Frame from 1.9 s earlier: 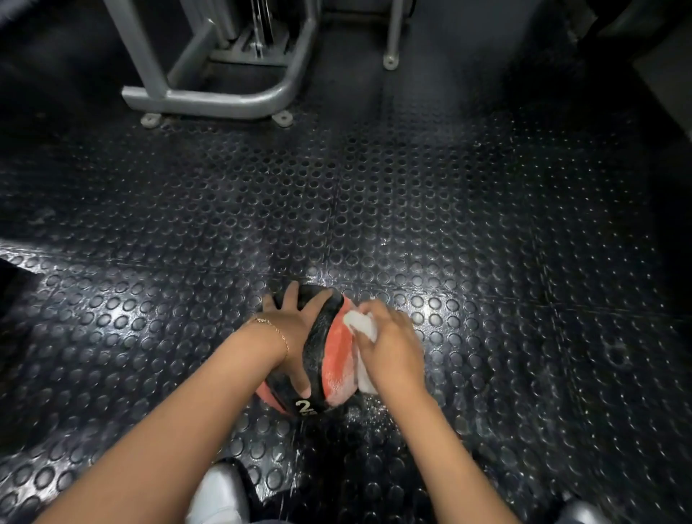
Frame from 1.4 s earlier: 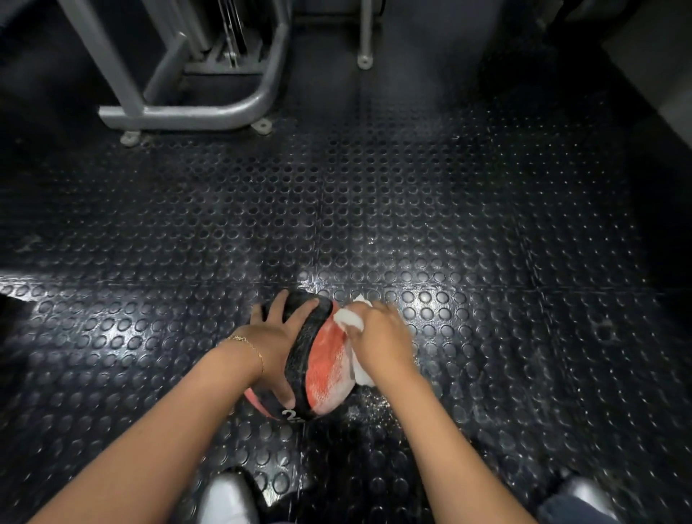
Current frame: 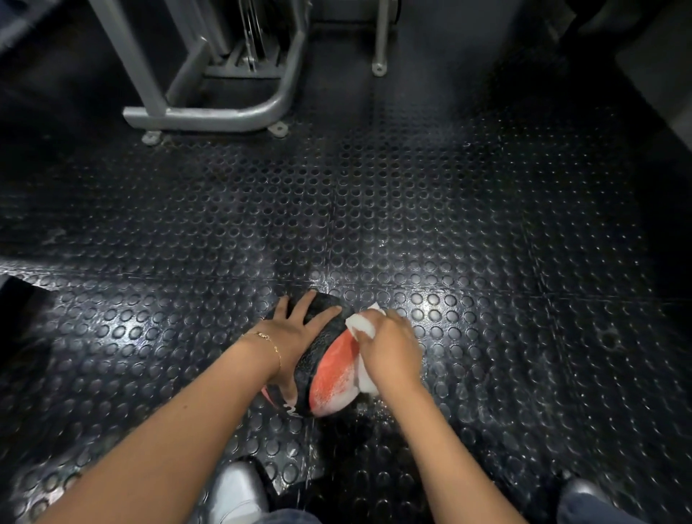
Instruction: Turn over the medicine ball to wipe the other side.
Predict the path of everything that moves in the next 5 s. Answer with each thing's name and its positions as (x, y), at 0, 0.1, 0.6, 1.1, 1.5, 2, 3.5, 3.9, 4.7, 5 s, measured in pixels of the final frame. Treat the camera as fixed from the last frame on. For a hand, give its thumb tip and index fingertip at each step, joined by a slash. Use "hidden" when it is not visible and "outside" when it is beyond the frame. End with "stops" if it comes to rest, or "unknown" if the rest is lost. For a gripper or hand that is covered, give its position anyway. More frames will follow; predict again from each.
red and black medicine ball: (309, 355) (309, 356) (312, 345) (311, 342) (307, 338) (310, 337) (309, 346) stops
white cleaning wipe: (364, 337) (358, 349) (366, 330) (360, 326) (358, 324) (362, 344) (358, 351) (366, 340) (365, 336) (368, 342)
left hand: (290, 399)/(337, 301) (284, 398)/(337, 302) (300, 379)/(336, 283) (321, 364)/(316, 271) (322, 350)/(302, 268) (325, 345)/(302, 269) (318, 370)/(317, 278) (310, 379)/(319, 283) (303, 364)/(323, 276) (291, 368)/(324, 279)
right hand: (360, 323)/(360, 302) (356, 337)/(351, 313) (360, 320)/(353, 300) (356, 320)/(352, 295) (352, 320)/(349, 295) (358, 342)/(355, 315) (349, 353)/(347, 327) (361, 329)/(359, 307) (359, 320)/(362, 310) (363, 323)/(363, 309)

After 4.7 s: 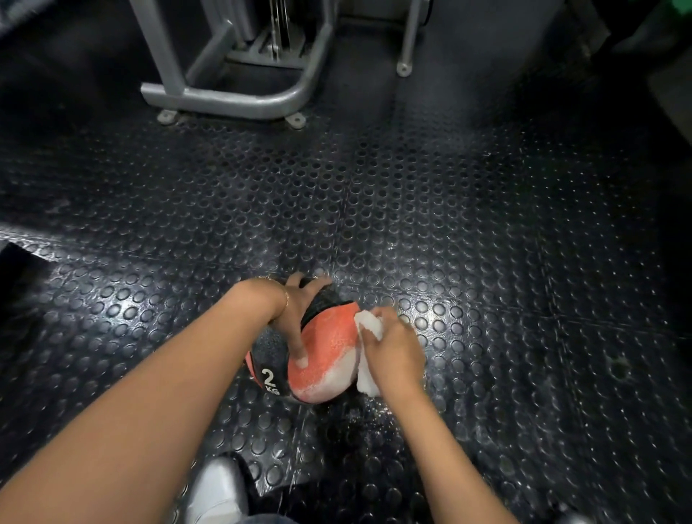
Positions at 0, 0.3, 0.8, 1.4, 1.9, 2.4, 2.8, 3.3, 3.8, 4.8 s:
red and black medicine ball: (303, 341) (302, 344) (288, 346) (287, 346) (297, 343) (287, 338) (284, 341) (282, 335) (287, 330) (292, 343)
white cleaning wipe: (367, 341) (368, 348) (354, 344) (354, 343) (362, 326) (341, 316) (325, 312) (326, 322) (326, 314) (339, 345)
left hand: (299, 364)/(328, 274) (286, 367)/(329, 277) (253, 377)/(308, 282) (262, 374)/(314, 280) (293, 372)/(319, 278) (294, 358)/(284, 269) (292, 352)/(255, 279) (290, 340)/(250, 277) (300, 322)/(255, 274) (315, 352)/(288, 265)
right hand: (362, 324)/(366, 313) (365, 327)/(366, 312) (345, 327)/(344, 312) (347, 330)/(345, 313) (355, 304)/(353, 293) (333, 307)/(324, 287) (318, 306)/(310, 281) (323, 322)/(313, 294) (324, 316)/(317, 289) (335, 350)/(329, 324)

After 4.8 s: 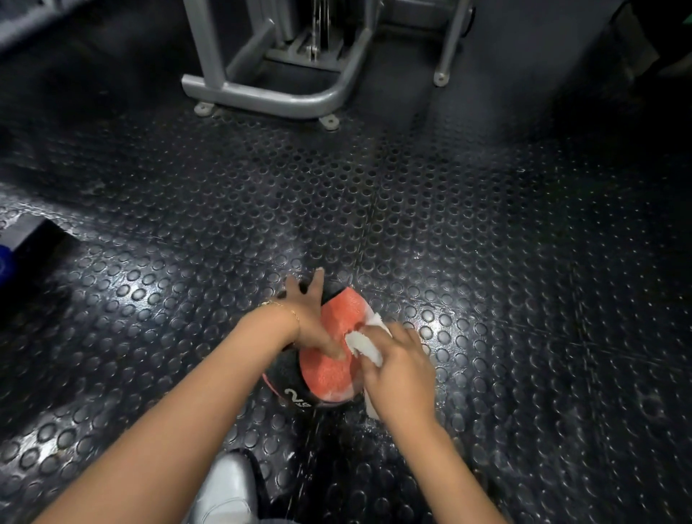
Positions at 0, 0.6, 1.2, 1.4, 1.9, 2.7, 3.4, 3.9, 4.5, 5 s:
red and black medicine ball: (318, 346) (311, 354) (305, 350) (303, 351) (305, 352) (308, 352) (305, 345) (310, 341) (310, 337) (311, 326)
white cleaning wipe: (367, 352) (361, 343) (372, 359) (367, 358) (376, 355) (379, 353) (370, 341) (375, 326) (363, 334) (367, 316)
left hand: (341, 357)/(319, 266) (303, 391)/(313, 282) (257, 377)/(339, 296) (255, 377)/(338, 297) (259, 372)/(343, 298) (264, 380)/(338, 296) (283, 374)/(326, 277) (303, 364)/(325, 272) (314, 345)/(310, 264) (331, 321)/(299, 260)
right hand: (361, 357)/(357, 330) (359, 340)/(355, 311) (373, 336)/(371, 321) (365, 339)/(363, 324) (370, 336)/(368, 323) (371, 332)/(367, 318) (365, 328)/(360, 310) (370, 314)/(366, 293) (358, 328)/(353, 302) (363, 309)/(359, 288)

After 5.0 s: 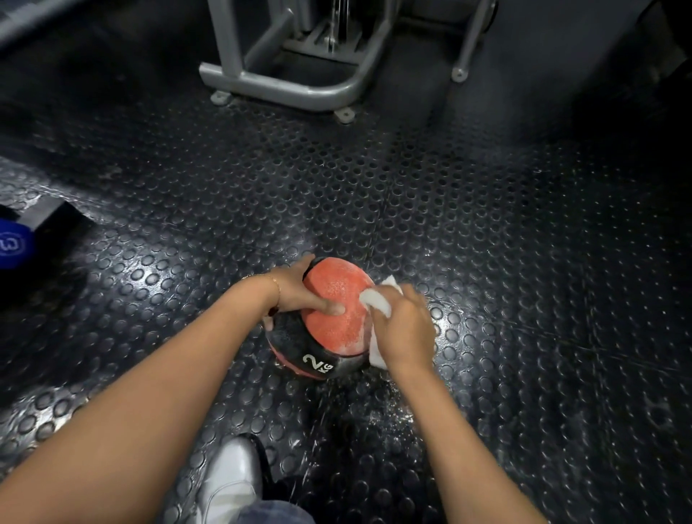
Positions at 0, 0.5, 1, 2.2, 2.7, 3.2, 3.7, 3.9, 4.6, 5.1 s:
red and black medicine ball: (322, 318) (328, 320) (334, 314) (334, 312) (343, 314) (330, 331) (327, 343) (329, 343) (341, 343) (343, 344)
white cleaning wipe: (377, 310) (384, 308) (384, 331) (385, 337) (388, 342) (386, 359) (379, 369) (392, 363) (396, 370) (403, 370)
left hand: (342, 314)/(312, 252) (353, 315)/(328, 251) (361, 299)/(326, 245) (358, 288)/(314, 259) (371, 293)/(315, 255) (350, 337)/(321, 260) (342, 369)/(307, 272) (353, 369)/(318, 273) (370, 374)/(343, 276) (371, 379)/(349, 278)
right hand: (374, 303)/(371, 282) (381, 294)/(377, 278) (378, 323)/(379, 300) (377, 331)/(379, 311) (384, 322)/(384, 312) (385, 343)/(386, 324) (381, 359)/(379, 334) (390, 344)/(392, 326) (400, 346)/(396, 337) (408, 341)/(406, 332)

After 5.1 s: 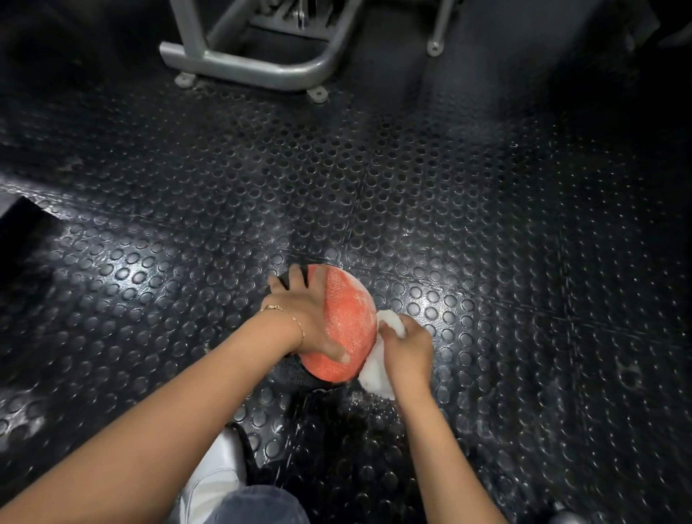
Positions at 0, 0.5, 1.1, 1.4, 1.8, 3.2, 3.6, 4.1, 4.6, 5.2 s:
red and black medicine ball: (318, 327) (315, 327) (306, 326) (304, 331) (311, 337) (295, 342) (297, 344) (296, 342) (291, 339) (301, 334)
white cleaning wipe: (379, 349) (370, 349) (365, 347) (359, 351) (369, 356) (360, 353) (364, 354) (366, 358) (363, 337) (370, 352)
left hand: (346, 360)/(322, 261) (343, 362)/(324, 260) (324, 278)/(318, 260) (315, 293)/(312, 276) (327, 305)/(325, 288) (304, 294)/(288, 277) (309, 298)/(295, 281) (307, 288)/(302, 272) (298, 286)/(296, 267) (311, 274)/(303, 262)
right hand: (383, 320)/(382, 312) (375, 325)/(370, 316) (364, 325)/(368, 312) (358, 334)/(360, 313) (370, 332)/(373, 317) (360, 335)/(363, 314) (367, 333)/(370, 317) (363, 334)/(364, 316) (358, 306)/(356, 295) (369, 322)/(369, 311)

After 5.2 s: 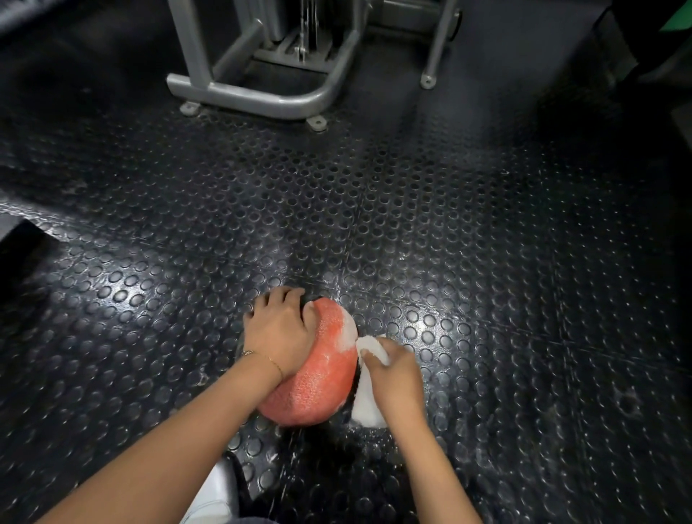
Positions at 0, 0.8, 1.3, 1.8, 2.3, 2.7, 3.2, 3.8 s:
white cleaning wipe: (368, 378) (373, 374) (361, 366) (373, 369) (358, 383) (355, 380) (345, 363) (341, 361)
left hand: (309, 300)/(302, 287) (319, 308)/(303, 297) (318, 309)/(304, 295) (326, 313)/(313, 294) (318, 304)/(317, 286) (314, 304)/(309, 288) (306, 301)/(300, 287) (302, 303)/(299, 287)
right hand: (366, 348)/(366, 336) (371, 344)/(372, 330) (361, 348)/(360, 326) (374, 343)/(374, 326) (359, 367)/(357, 347) (356, 359)/(358, 338) (343, 348)/(344, 322) (335, 346)/(336, 323)

